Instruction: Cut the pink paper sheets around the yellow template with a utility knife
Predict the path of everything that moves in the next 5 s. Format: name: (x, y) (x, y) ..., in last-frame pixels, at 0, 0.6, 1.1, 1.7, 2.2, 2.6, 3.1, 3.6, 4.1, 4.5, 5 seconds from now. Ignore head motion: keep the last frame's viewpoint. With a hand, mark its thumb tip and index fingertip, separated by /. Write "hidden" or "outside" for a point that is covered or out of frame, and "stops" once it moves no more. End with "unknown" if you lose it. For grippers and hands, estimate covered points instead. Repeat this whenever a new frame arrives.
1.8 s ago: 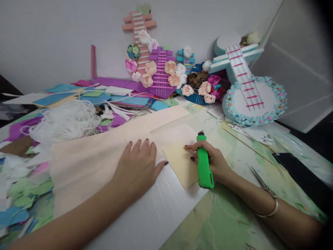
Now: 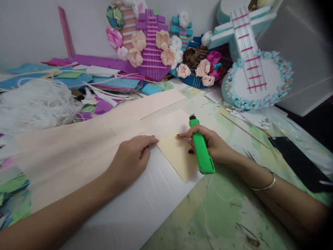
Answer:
green utility knife: (201, 146) (200, 146) (201, 146) (200, 149) (201, 149) (201, 148) (201, 148) (207, 149) (206, 151) stops
left hand: (146, 145)/(158, 142) (154, 149)/(162, 150) (157, 154)/(166, 151) (157, 154)/(167, 151) (157, 154)/(167, 152) (156, 154)/(167, 153) (158, 158)/(171, 154) (159, 159)/(171, 155) (160, 160)/(173, 156) (159, 160)/(172, 155) (158, 158)/(169, 150)
right hand: (188, 150)/(186, 138) (188, 151)/(186, 139) (189, 154)/(187, 139) (191, 155)/(186, 142) (193, 155)/(187, 143) (192, 155)/(187, 142) (193, 152)/(188, 143) (196, 153)/(196, 145) (199, 158)/(196, 148) stops

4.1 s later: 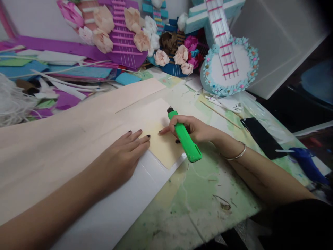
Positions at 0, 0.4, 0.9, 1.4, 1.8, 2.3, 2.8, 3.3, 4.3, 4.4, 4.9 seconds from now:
green utility knife: (184, 136) (183, 136) (183, 137) (183, 137) (183, 138) (185, 135) (188, 131) (191, 125) stops
left hand: (139, 151)/(152, 146) (138, 151)/(152, 144) (136, 149)/(149, 140) (135, 147)/(144, 135) (136, 147)/(147, 138) (152, 168)/(162, 150) (151, 167)/(162, 151) (163, 157)/(159, 148) (166, 152)/(165, 138) stops
right hand: (178, 144)/(174, 134) (178, 143)/(174, 134) (178, 143)/(172, 134) (177, 143)/(172, 134) (177, 143)/(171, 135) (176, 137)/(174, 131) (177, 132)/(177, 124) (176, 126)/(179, 118) (172, 122)/(169, 116) stops

